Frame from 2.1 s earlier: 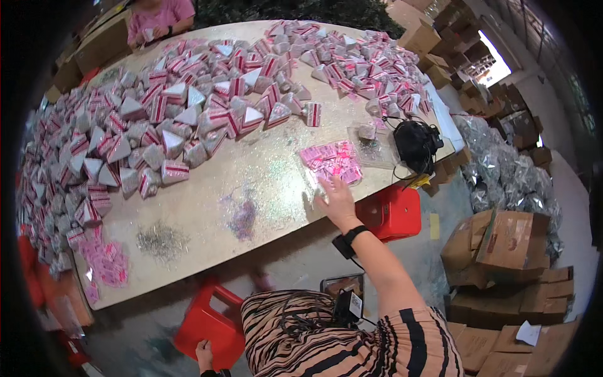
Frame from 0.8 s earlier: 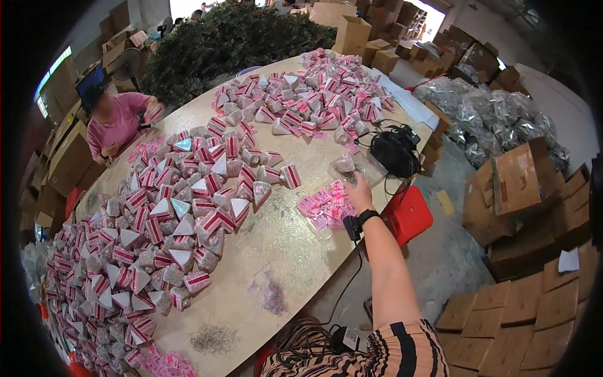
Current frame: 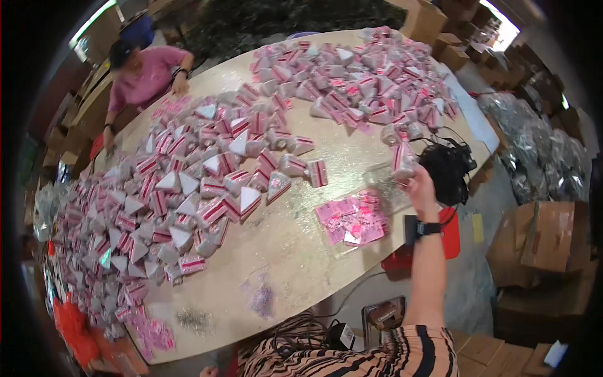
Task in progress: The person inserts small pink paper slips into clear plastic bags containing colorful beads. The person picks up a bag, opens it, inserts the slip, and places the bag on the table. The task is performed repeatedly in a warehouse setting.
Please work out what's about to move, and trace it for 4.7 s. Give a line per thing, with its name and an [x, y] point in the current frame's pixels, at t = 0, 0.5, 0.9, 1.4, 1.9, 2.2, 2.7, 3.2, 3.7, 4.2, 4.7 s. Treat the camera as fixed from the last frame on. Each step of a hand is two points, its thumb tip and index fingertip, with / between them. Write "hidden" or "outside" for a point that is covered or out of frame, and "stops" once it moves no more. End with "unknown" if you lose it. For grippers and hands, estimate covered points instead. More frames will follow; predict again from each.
left hand: [217, 369]/[215, 366] [200, 363]/[197, 361] [153, 343]/[152, 341] [147, 339]/[144, 335] [157, 334]/[152, 325] [164, 327]/[157, 314] [162, 327]/[157, 317] [160, 331]/[158, 324] [185, 323]/[184, 313] [177, 322]/[180, 324] [158, 343]/[155, 338]
right hand: [414, 168]/[407, 167] [356, 134]/[348, 128] [232, 292]/[226, 280] [215, 315]/[216, 309] [194, 306]/[198, 302] [189, 305]/[191, 303] [195, 310]/[197, 307] [204, 309]/[205, 305] [197, 312]/[197, 310] [181, 321]/[180, 320] [177, 327]/[179, 324]

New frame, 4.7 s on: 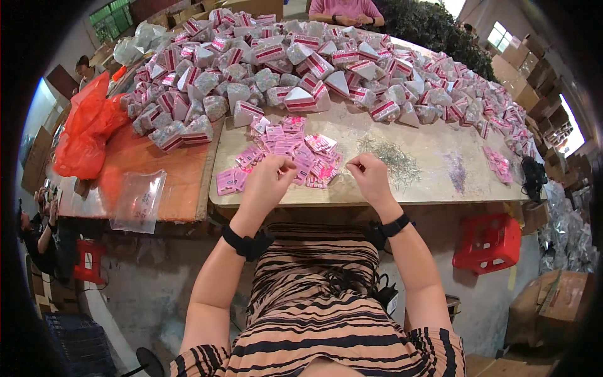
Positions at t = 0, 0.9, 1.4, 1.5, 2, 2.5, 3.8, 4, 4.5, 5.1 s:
wedge-shaped bead bag with pink stripes: [198, 130] [198, 130] [198, 130] [198, 130] [198, 130] [198, 130] [307, 106] [308, 107] stops
small pink paper slip: hidden [320, 143] [334, 213] [332, 212] [345, 206] [329, 175] hidden hidden hidden hidden
left hand: [296, 171]/[293, 166] [321, 129]/[317, 126] [322, 193]/[344, 175] [329, 195]/[350, 177] [339, 193]/[338, 186] [326, 184]/[323, 192] [291, 106]/[309, 114] [294, 107]/[315, 116] [294, 110]/[314, 119] [300, 113]/[302, 120]
right hand: [349, 166]/[350, 166] [338, 128]/[331, 129] [334, 190]/[332, 193] [342, 192]/[340, 196] [351, 189]/[352, 191] [334, 187]/[331, 183] [330, 133]/[330, 129] [329, 130]/[330, 126] [323, 130]/[324, 127] [325, 134]/[326, 132]

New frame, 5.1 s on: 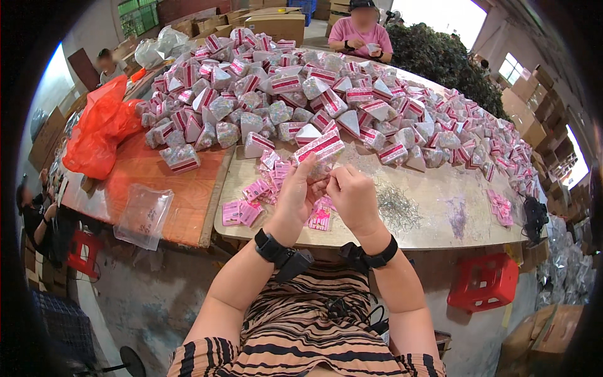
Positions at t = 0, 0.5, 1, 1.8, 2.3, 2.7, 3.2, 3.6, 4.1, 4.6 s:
wedge-shaped bead bag with pink stripes: [319, 154] [326, 161] [339, 179] hidden hidden hidden hidden hidden hidden hidden
small pink paper slip: hidden hidden hidden hidden hidden hidden hidden hidden [311, 193] [324, 191]
left hand: [310, 155]/[312, 160] [307, 160]/[323, 170] [321, 178]/[329, 183] [328, 212]/[328, 207] [316, 208]/[317, 202] [315, 216]/[316, 210] [313, 223]/[314, 207] [306, 199]/[306, 183] [304, 193]/[303, 187] [321, 182]/[316, 178]
right hand: [333, 179]/[334, 177] [329, 188]/[333, 191] [338, 199]/[341, 206] [402, 246]/[407, 235] [406, 251]/[406, 248] [401, 251]/[402, 245] [400, 230]/[402, 229] [327, 203]/[327, 202] [321, 187]/[322, 187] [334, 180]/[330, 179]

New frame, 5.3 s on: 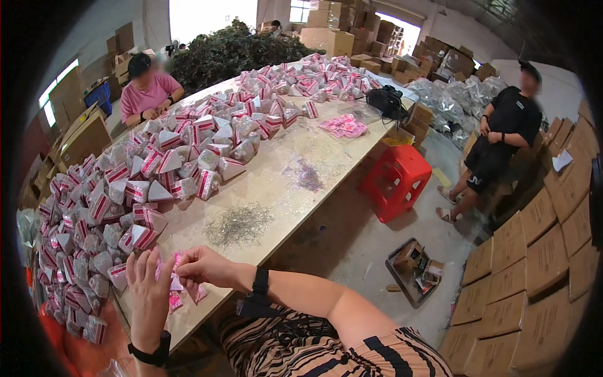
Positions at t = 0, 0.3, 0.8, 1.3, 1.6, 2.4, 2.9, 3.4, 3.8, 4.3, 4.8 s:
wedge-shaped bead bag with pink stripes: [120, 276] [120, 276] [120, 276] [120, 276] [120, 276] [125, 268] [129, 272] [145, 275] [146, 277] [146, 277] [166, 276]
small pink paper slip: [194, 290] [196, 293] [197, 303] [193, 299] [179, 287] hidden hidden hidden hidden hidden hidden
left hand: [162, 279]/[167, 258] [167, 282]/[169, 270] [174, 297]/[172, 289] [179, 298]/[176, 290] [180, 293]/[176, 292] [121, 268]/[113, 264] [138, 284]/[131, 288] [158, 285]/[150, 289] [159, 288]/[152, 291] [159, 290]/[152, 293] [179, 290]/[171, 288]
right hand: [177, 268]/[181, 272] [181, 274]/[185, 275] [181, 275]/[179, 279] [186, 289]/[185, 295] [183, 287]/[185, 285] [175, 275]/[170, 275] [157, 272]/[152, 269] [159, 274]/[157, 271] [160, 275]/[159, 272] [164, 273]/[166, 273] [180, 274]/[187, 275]

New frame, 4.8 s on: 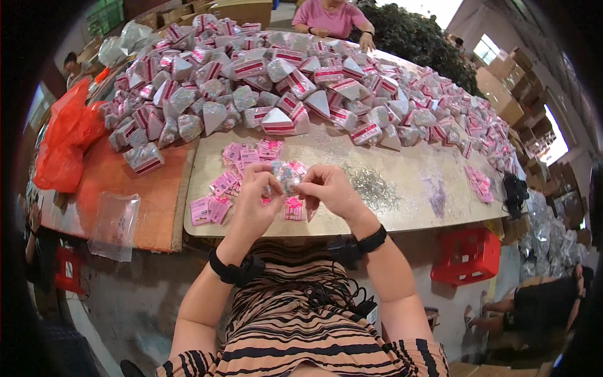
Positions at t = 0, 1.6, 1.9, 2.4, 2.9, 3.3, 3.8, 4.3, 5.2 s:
small pink paper slip: hidden [291, 216] [291, 216] [288, 207] [286, 185] [294, 193] [312, 191] [311, 188] [304, 198]
left hand: [284, 197]/[278, 189] [295, 231]/[298, 210] [291, 231]/[293, 215] [289, 218]/[285, 205] [274, 185]/[284, 180] [280, 192]/[292, 188] [308, 171]/[315, 173] [310, 169]/[312, 168] [295, 192]/[295, 185]
right hand: [298, 185]/[303, 191] [369, 232]/[370, 231] [343, 208]/[345, 207] [320, 195]/[319, 193] [321, 185]/[323, 181] [320, 176]/[323, 171] [324, 183]/[326, 179] [329, 171]/[325, 168] [310, 183]/[305, 186]

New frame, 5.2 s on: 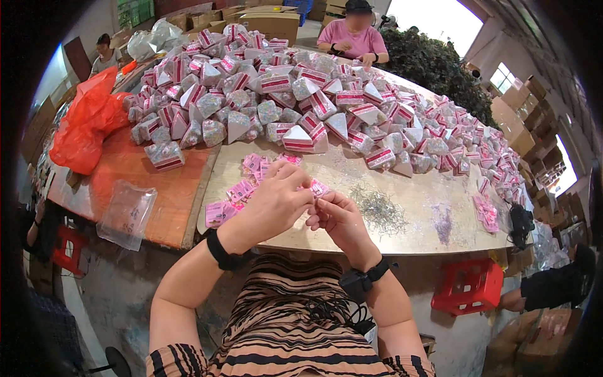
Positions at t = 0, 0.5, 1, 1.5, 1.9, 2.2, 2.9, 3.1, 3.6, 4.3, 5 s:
wedge-shaped bead bag with pink stripes: [298, 139] [298, 139] [298, 139] [298, 139] [298, 139] [298, 139] [297, 132] [288, 135] [280, 176] stops
left hand: [308, 206]/[308, 200] [307, 212]/[305, 207] [314, 220]/[314, 203] [303, 219]/[301, 214] [304, 218]/[301, 217] [284, 200]/[282, 196] [305, 139]/[302, 129] [280, 136]/[288, 135] [275, 171]/[278, 155] [287, 182]/[281, 156] [297, 187]/[286, 156]
right hand: [322, 199]/[317, 201] [319, 211]/[316, 213] [323, 210]/[321, 210] [321, 213]/[318, 213] [313, 217]/[313, 216] [311, 220]/[308, 216] [345, 215]/[343, 210] [343, 198]/[341, 193] [303, 192]/[302, 188] [304, 197]/[305, 191] [307, 197]/[311, 195]

